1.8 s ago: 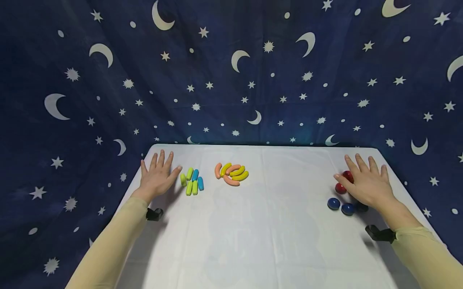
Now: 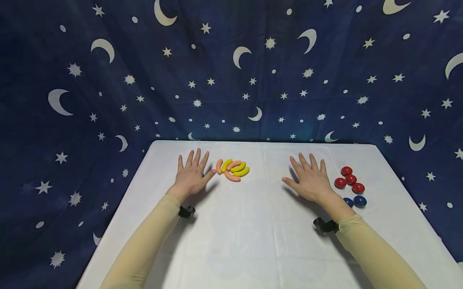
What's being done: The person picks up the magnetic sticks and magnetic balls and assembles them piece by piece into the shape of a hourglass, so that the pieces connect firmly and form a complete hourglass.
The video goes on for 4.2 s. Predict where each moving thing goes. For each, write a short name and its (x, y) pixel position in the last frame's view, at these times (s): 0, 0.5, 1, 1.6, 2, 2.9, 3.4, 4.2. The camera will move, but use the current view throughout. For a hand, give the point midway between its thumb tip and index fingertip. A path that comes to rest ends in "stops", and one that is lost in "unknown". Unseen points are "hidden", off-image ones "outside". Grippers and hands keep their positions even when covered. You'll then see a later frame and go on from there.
pink curved magnetic stick: (218, 166) (218, 166) (218, 166) (218, 166) (218, 166) (220, 166) (220, 164) (238, 190)
left hand: (212, 162) (212, 162) (212, 161) (209, 164) (212, 166) (219, 167) (219, 167) (237, 194)

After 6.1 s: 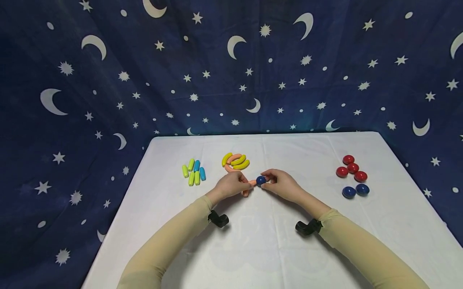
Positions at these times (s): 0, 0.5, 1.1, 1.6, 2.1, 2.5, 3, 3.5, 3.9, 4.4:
pink curved magnetic stick: (250, 184) (249, 184) (248, 187) (246, 196) (246, 196) (241, 198) stops
blue magnetic ball: (261, 181) (260, 181) (259, 181) (256, 181) (254, 180) (249, 183) (245, 183) stops
yellow curved magnetic stick: (242, 166) (242, 166) (242, 166) (242, 166) (242, 166) (242, 166) (243, 166) (264, 168) (262, 173) (256, 180)
right hand: (263, 181) (262, 181) (261, 182) (258, 183) (257, 182) (257, 175) (249, 168) (269, 172) (265, 174) (258, 181)

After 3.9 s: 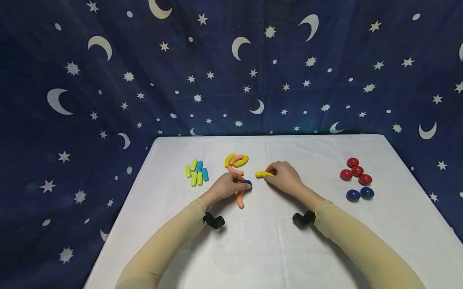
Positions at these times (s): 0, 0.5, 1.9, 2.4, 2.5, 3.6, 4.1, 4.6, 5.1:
pink curved magnetic stick: (240, 200) (241, 201) (245, 208) (244, 209) (244, 209) (240, 212) (240, 212) (244, 215) (246, 220)
blue magnetic ball: (247, 185) (246, 185) (243, 193) (242, 193) (242, 193) (241, 197) (240, 196) (241, 198) (237, 204)
yellow curved magnetic stick: (265, 174) (259, 181) (254, 181) (253, 181) (253, 181) (252, 185) (251, 184) (250, 184) (241, 192)
blue magnetic ball: (367, 193) (367, 193) (367, 193) (367, 193) (367, 193) (277, 187) (267, 184) (263, 185) (254, 183)
right hand: (268, 176) (261, 183) (379, 189) (374, 195) (374, 195) (280, 187) (269, 185) (264, 185) (256, 185)

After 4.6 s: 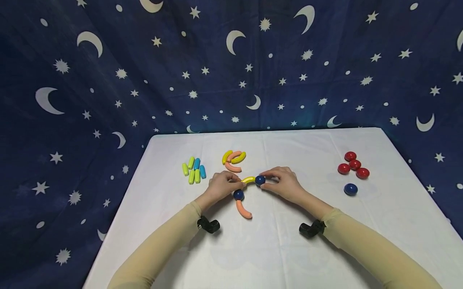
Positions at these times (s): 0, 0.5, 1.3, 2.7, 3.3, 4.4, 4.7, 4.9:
blue magnetic ball: (239, 195) (235, 201) (230, 206) (229, 205) (230, 204) (231, 206) stops
yellow curved magnetic stick: (247, 181) (238, 188) (229, 194) (228, 193) stops
blue magnetic ball: (260, 181) (251, 180) (240, 181) (238, 180) (237, 178) hidden hidden hidden
pink curved magnetic stick: (233, 169) (233, 169) (233, 169) (260, 174) (252, 178) (247, 177) stops
right hand: (262, 181) (254, 181) (244, 169) (262, 177) (257, 181) (250, 180) (251, 180) (271, 176)

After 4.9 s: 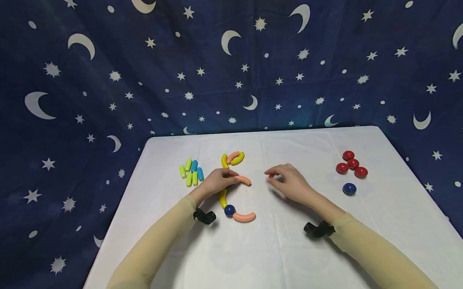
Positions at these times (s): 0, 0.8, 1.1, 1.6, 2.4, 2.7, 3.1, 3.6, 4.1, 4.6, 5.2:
pink curved magnetic stick: (245, 218) (246, 219) (248, 220) (248, 219) (257, 221) (256, 221) (254, 218) (258, 194) stops
blue magnetic ball: (229, 210) (230, 213) (232, 214) (233, 214) (240, 222) (240, 221) (241, 220) (258, 209) (260, 210) (260, 209) (263, 207)
yellow curved magnetic stick: (224, 197) (223, 201) (224, 202) (224, 202) (226, 215) (227, 214) (226, 213) (243, 213) (245, 215) (246, 215) (249, 215)
blue magnetic ball: hidden (229, 189) (230, 190) (230, 190) (225, 200) (225, 199) (225, 198) (230, 202) (232, 205) stops
pink curved magnetic stick: (243, 180) (241, 180) (242, 180) (242, 179) (233, 185) (231, 186) (231, 184) (231, 189) (231, 194) stops
blue magnetic ball: (349, 189) (346, 186) (318, 182) (255, 182) (245, 183) (244, 183) (244, 181) stops
right hand: (269, 177) (353, 190) (322, 183) (257, 184) (248, 183) (262, 195) (262, 219) (261, 194) stops

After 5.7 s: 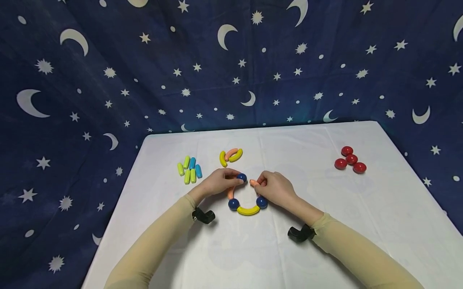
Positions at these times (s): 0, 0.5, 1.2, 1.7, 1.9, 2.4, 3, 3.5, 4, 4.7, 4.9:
pink curved magnetic stick: (258, 188) (256, 188) (266, 180) stops
blue magnetic ball: (262, 202) (259, 203) (270, 195) (270, 193) (270, 193) (269, 192) stops
yellow curved magnetic stick: (248, 211) (247, 212) (257, 203) (257, 201) (257, 200) (256, 200) (256, 200) (253, 199) stops
blue magnetic ball: (234, 204) (231, 205) (243, 194) (243, 191) (243, 190) (242, 190) (242, 190) (240, 187) stops
pink curved magnetic stick: (231, 191) (231, 193) (245, 181) (245, 178) (246, 177) (245, 177) stops
blue magnetic ball: (242, 178) (243, 181) (255, 174) (257, 172) stops
left hand: (244, 180) (245, 182) (246, 189) (247, 187) (247, 186) (246, 186) (247, 187) (243, 187) (241, 187) (179, 166) (175, 168)
right hand: (259, 187) (256, 186) (268, 180) (271, 189) stops

